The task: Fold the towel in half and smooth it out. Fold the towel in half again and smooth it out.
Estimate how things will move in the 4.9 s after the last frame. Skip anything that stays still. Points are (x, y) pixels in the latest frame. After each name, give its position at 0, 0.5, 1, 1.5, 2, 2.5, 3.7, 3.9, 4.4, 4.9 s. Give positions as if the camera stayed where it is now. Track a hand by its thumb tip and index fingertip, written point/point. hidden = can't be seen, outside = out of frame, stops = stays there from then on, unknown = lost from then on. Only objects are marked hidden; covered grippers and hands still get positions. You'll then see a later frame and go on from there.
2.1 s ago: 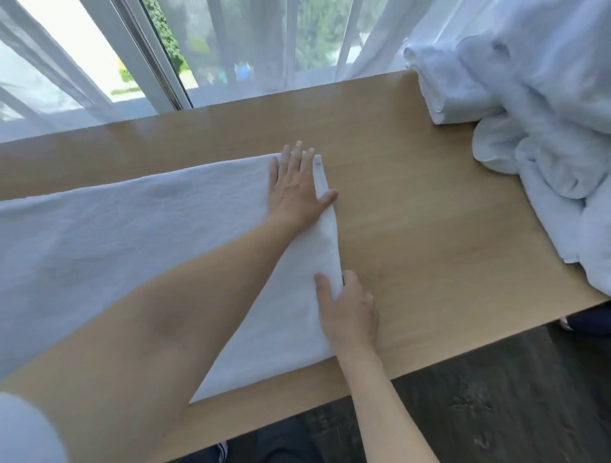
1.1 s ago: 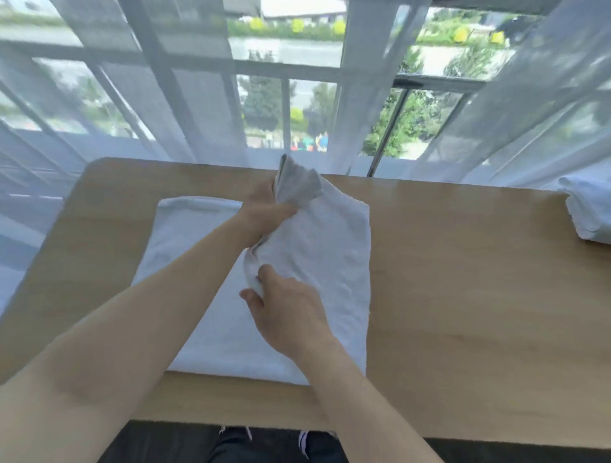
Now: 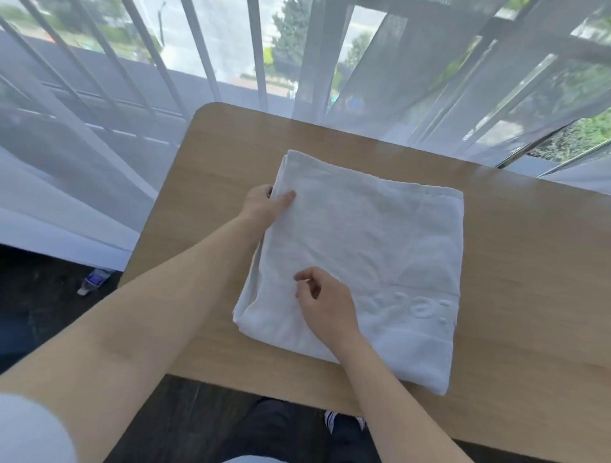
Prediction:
white towel with embossed logo: (358, 267) (352, 260) (354, 266) (359, 259) (359, 258) (356, 253) (361, 259) (360, 260) (411, 269) (399, 265)
left hand: (295, 193)/(289, 200) (274, 273)/(265, 259) (384, 320)/(379, 283) (372, 283)/(369, 250) (367, 180)/(362, 157) (433, 198)/(435, 177) (301, 301)/(280, 269) (317, 306)/(292, 279) (348, 230)/(359, 209) (383, 289)/(383, 252)
right hand: (302, 281)/(293, 280) (366, 298)/(357, 275) (415, 303)/(402, 270) (403, 300)/(412, 267) (397, 296)/(411, 263) (398, 296)/(413, 263) (399, 294)/(412, 264) (402, 296)/(413, 266) (374, 325)/(394, 311) (435, 267)/(439, 237)

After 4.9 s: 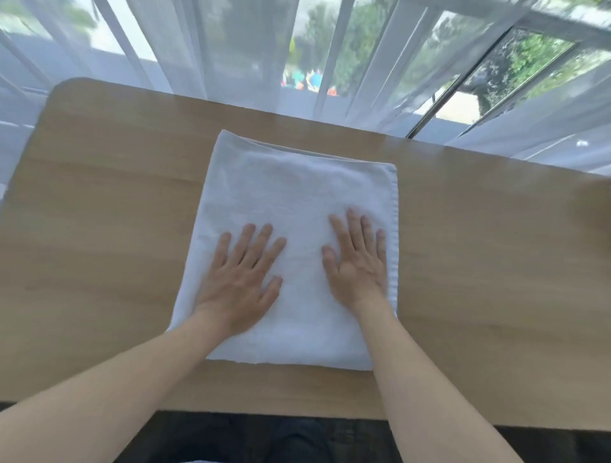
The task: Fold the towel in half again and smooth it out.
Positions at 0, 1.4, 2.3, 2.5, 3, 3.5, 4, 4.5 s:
white towel with embossed logo: (294, 248) (303, 248) (295, 253) (288, 255) (304, 223) (325, 192) (317, 189) (308, 225)
left hand: (276, 275)/(277, 236) (272, 191)/(264, 159) (185, 332)/(208, 309) (200, 319)/(204, 300) (236, 217)/(228, 182) (245, 132)/(237, 153) (244, 152)/(242, 161) (216, 271)/(229, 243)
right hand: (330, 246)/(337, 214) (305, 280)/(315, 247) (302, 355)/(313, 305) (309, 328)/(307, 306) (329, 247)/(344, 256) (419, 184)/(405, 184) (408, 169)/(393, 188) (387, 320)/(382, 284)

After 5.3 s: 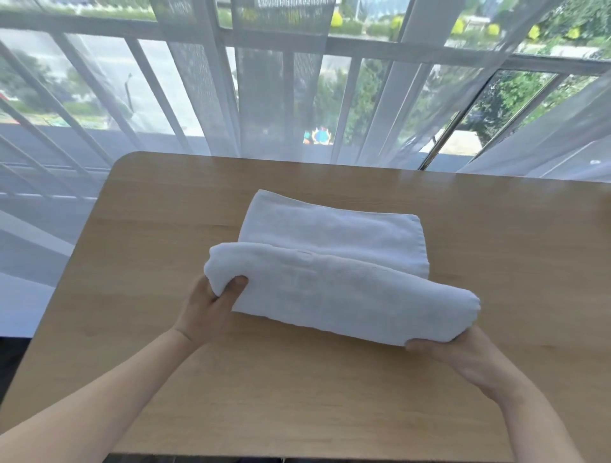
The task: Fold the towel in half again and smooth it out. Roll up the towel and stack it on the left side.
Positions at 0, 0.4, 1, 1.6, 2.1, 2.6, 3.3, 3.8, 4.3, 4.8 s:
white towel with embossed logo: (336, 277) (346, 255) (340, 241) (344, 236) (345, 243) (350, 245) (191, 192) (191, 183) (167, 172) (198, 182)
left hand: (241, 271)/(254, 262) (256, 234)/(263, 231) (272, 196)/(273, 221) (348, 218)/(340, 192) (323, 200)/(307, 189) (279, 207)/(253, 208) (106, 162)/(105, 181) (104, 147)/(112, 161) (167, 196)/(169, 181) (490, 338)/(485, 303)
right hand: (409, 345)/(407, 304) (437, 255)/(435, 245) (418, 217)/(419, 243) (361, 217)/(360, 199) (380, 217)/(387, 201) (421, 222)/(423, 244) (255, 165)/(285, 177) (259, 155)/(282, 168) (301, 214)/(303, 221) (536, 330)/(536, 310)

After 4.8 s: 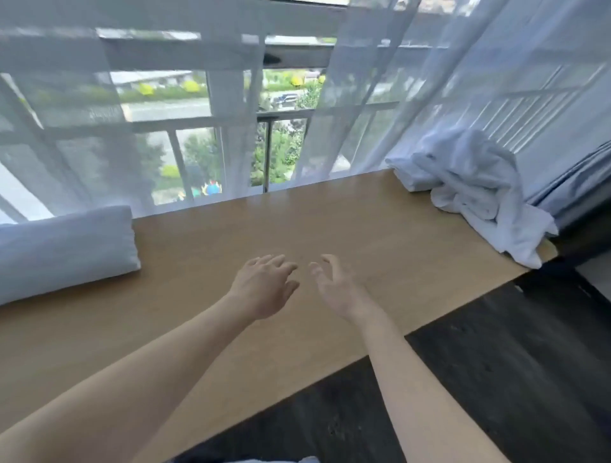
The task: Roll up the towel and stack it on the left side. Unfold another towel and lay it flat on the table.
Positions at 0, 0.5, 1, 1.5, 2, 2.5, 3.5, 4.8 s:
plain white towel: (482, 177) (482, 177) (482, 177) (488, 172) (479, 175) (499, 158) (324, 264) (298, 282)
left hand: (298, 279)/(297, 261) (448, 268)/(431, 258) (473, 223)/(459, 223) (486, 163)/(476, 179) (488, 148)/(471, 170) (509, 115)/(512, 125) (232, 266)/(229, 273) (111, 335)/(154, 332)
right hand: (313, 262)/(323, 254) (452, 261)/(448, 259) (508, 222)/(502, 228) (510, 175)/(518, 172) (492, 185)/(508, 168) (543, 168)/(548, 135) (355, 287)/(323, 264) (330, 322)/(310, 277)

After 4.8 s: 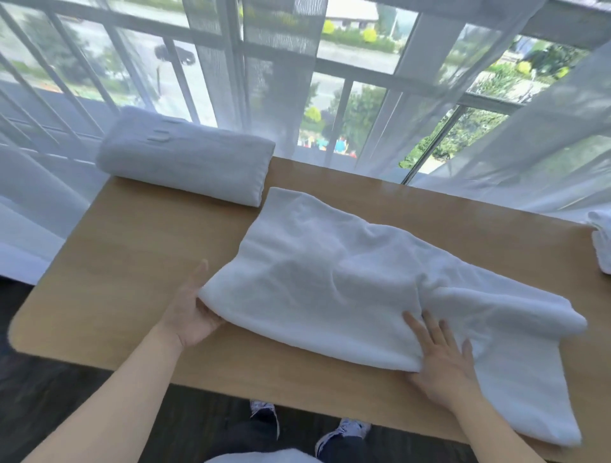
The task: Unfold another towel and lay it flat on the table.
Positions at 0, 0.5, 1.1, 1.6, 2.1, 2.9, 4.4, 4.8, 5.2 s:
plain white towel: (391, 301) (403, 307) (404, 301) (402, 299) (407, 301) (411, 313) (450, 327) (457, 309) (466, 304)
left hand: (212, 260)/(243, 272) (292, 214)/(306, 240) (301, 219)/(303, 229) (291, 215)/(280, 219) (294, 212)/(287, 215) (271, 321)/(257, 323) (518, 399)/(519, 357) (531, 364)/(533, 326) (529, 321)/(526, 291)
right hand: (406, 365)/(412, 309) (451, 376)/(452, 319) (457, 353)/(476, 317) (470, 393)/(476, 339) (460, 407)/(474, 345) (448, 416)/(471, 342) (569, 398)/(594, 389) (575, 354)/(583, 373) (600, 358)/(607, 376)

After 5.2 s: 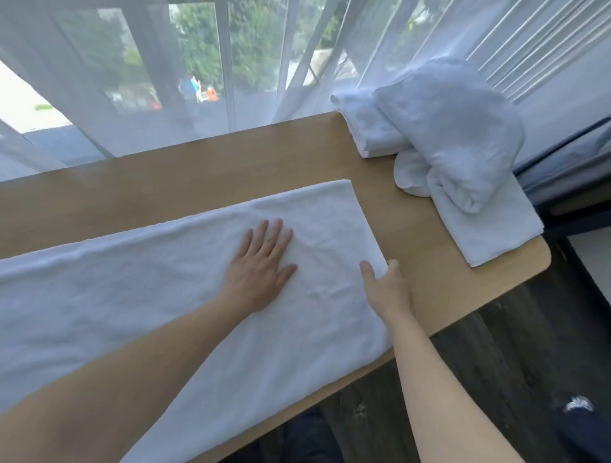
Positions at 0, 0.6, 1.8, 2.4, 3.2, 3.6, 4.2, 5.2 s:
plain white towel: (181, 310) (219, 298) (216, 318) (228, 297) (221, 301) (221, 304) (226, 303) (218, 312)
left hand: (292, 262)/(287, 227) (288, 213)/(275, 185) (287, 295)/(262, 265) (274, 292)/(252, 259) (274, 290)/(252, 258) (272, 290)/(253, 257) (272, 289)/(253, 257) (234, 302)/(224, 273)
right hand: (363, 261)/(381, 267) (380, 232)/(388, 248) (309, 284)/(305, 251) (287, 249)/(273, 224) (322, 196)/(330, 170) (352, 250)/(361, 223) (373, 276)/(383, 247) (252, 298)/(258, 263)

